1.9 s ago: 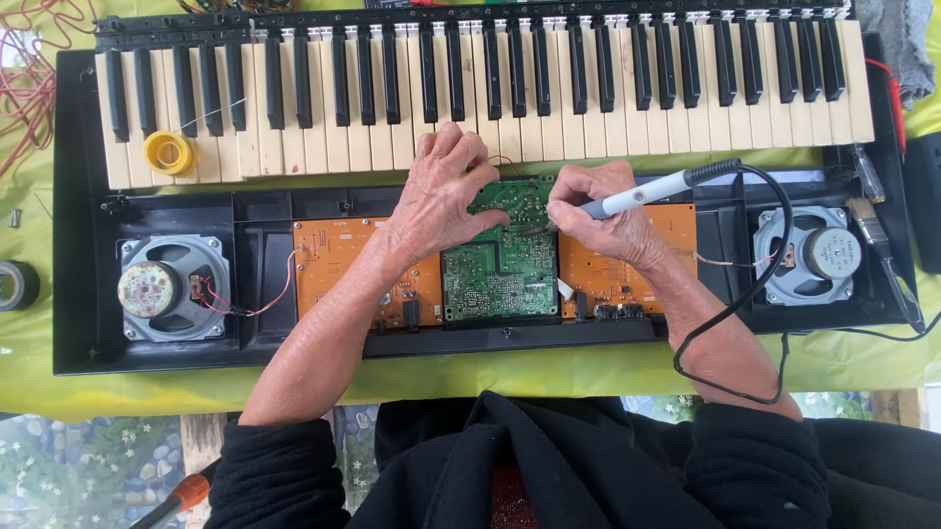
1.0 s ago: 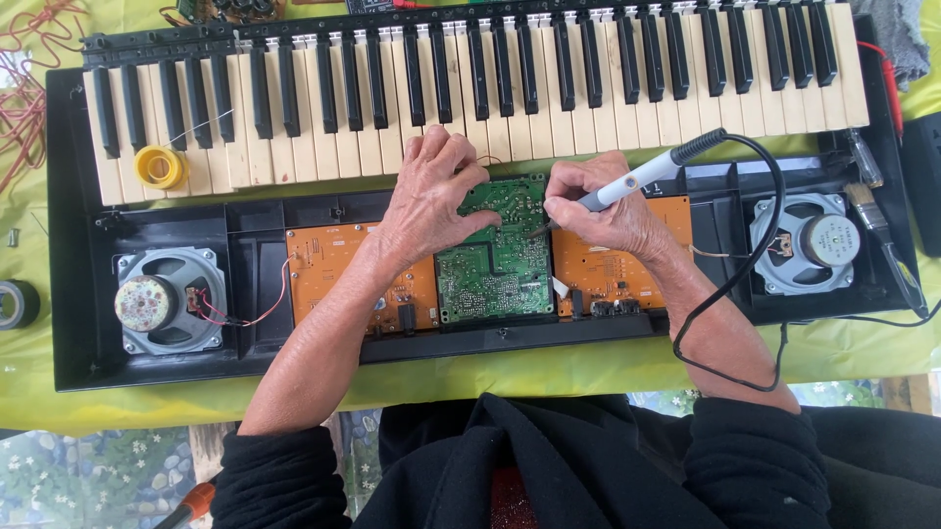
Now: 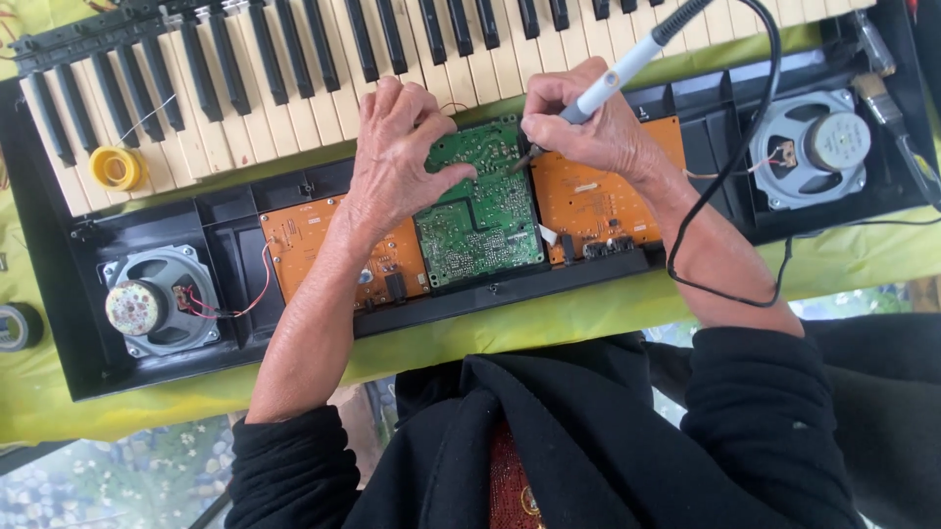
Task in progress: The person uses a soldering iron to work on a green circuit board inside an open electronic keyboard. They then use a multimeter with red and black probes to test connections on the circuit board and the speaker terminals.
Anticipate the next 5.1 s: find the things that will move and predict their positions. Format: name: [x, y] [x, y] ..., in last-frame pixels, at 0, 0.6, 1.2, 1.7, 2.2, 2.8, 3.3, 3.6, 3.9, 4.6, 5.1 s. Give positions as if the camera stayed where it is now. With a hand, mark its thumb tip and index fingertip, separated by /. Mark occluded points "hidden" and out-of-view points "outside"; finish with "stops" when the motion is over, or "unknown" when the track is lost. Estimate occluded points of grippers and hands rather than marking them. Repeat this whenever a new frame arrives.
white and grey soldering iron: [600, 91] [607, 88] [604, 78] [574, 50] [568, 50] [570, 53] [563, 61] [564, 59] [563, 60] [628, 169] [639, 199]
left hand: [489, 173]/[446, 129] [480, 173]/[443, 129] [466, 166]/[445, 136] [473, 170]/[444, 139] [483, 178]/[442, 140] [478, 181]/[439, 143] stops
right hand: [522, 123]/[536, 138] [533, 162]/[525, 142] [536, 163]/[536, 147] [517, 121]/[520, 113] [514, 128]/[519, 120] [511, 125]/[515, 119] [510, 133]/[515, 125] [510, 130]/[515, 123] [511, 129]/[516, 120] [556, 189]/[548, 178] [566, 196]/[560, 187]

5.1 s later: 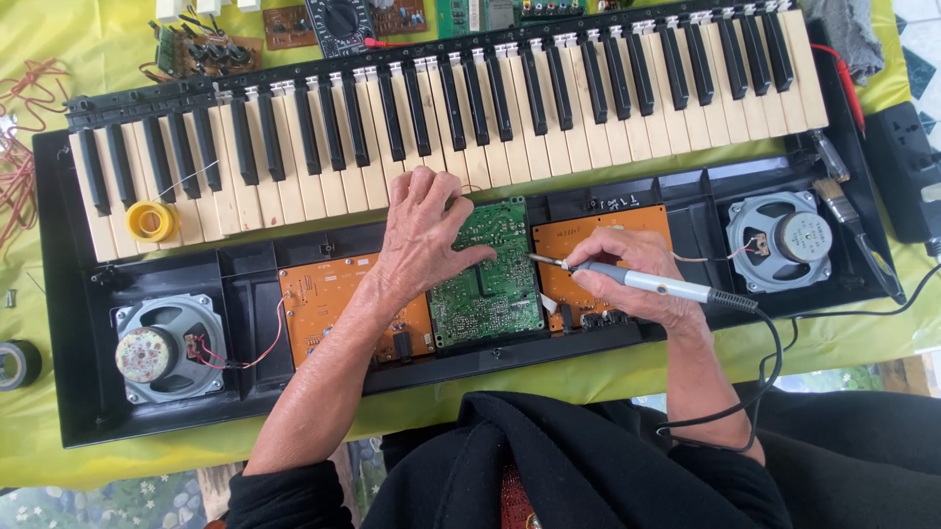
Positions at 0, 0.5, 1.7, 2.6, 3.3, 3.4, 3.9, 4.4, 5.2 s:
white and grey soldering iron: [640, 281] [643, 280] [616, 302] [609, 309] [600, 313] [598, 312] [610, 311] [604, 310] [597, 314]
left hand: [489, 251]/[459, 218] [486, 253]/[458, 219] [521, 368]/[491, 320] stops
right hand: [575, 273]/[570, 264] [577, 268]/[576, 263] [550, 298]/[556, 284] [550, 297]/[552, 289] [540, 304]/[542, 294] [540, 304]/[541, 295] [551, 300]/[554, 294] [547, 301]/[549, 295] [539, 309]/[541, 301]

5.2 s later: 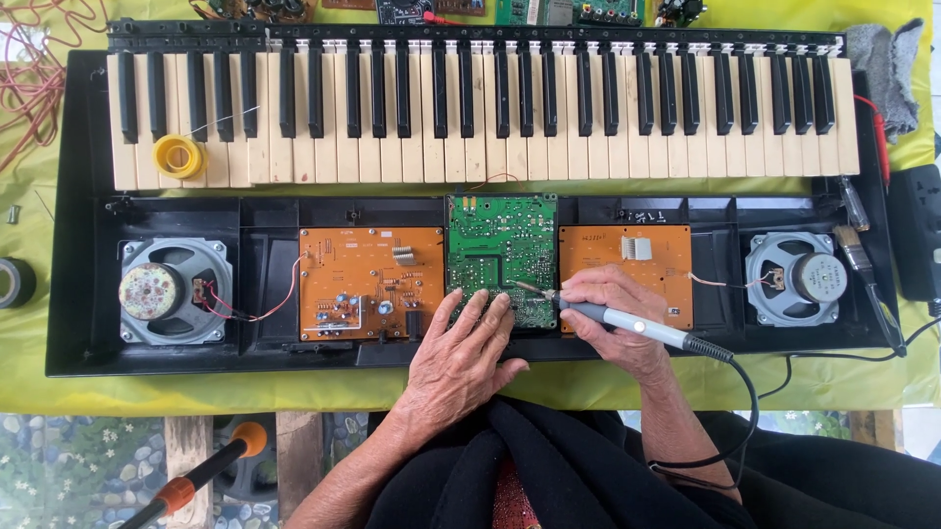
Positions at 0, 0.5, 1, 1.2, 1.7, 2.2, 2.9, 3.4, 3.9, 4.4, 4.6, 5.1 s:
right hand: [561, 307]/[565, 299] [562, 307]/[566, 299] [559, 304]/[561, 297] [556, 302]/[559, 297] [555, 311]/[561, 306] [556, 311]/[561, 306] [553, 313]/[560, 307] [550, 314]/[556, 307] stops

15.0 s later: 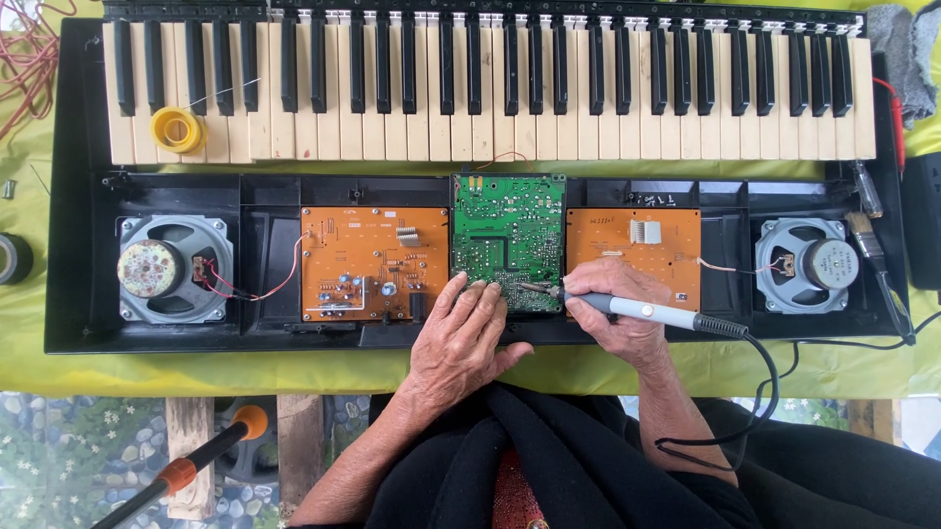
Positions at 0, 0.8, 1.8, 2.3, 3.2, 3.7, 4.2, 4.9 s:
white and grey soldering iron: [625, 306] [624, 307] [621, 309] [622, 310] [623, 310] [623, 311] [626, 312] [646, 318]
left hand: [531, 338]/[504, 301] [531, 338]/[504, 301] [532, 339]/[504, 301] [532, 339]/[504, 301] [531, 339]/[504, 302] [532, 339]/[505, 302] [531, 338]/[504, 301] [522, 316]/[498, 278]
right hand: [566, 296]/[570, 292] [565, 297]/[570, 292] [561, 302]/[567, 296] [562, 303]/[568, 296] [563, 303]/[568, 299] [561, 302]/[567, 299] [564, 301]/[571, 300] [583, 304]/[587, 302]

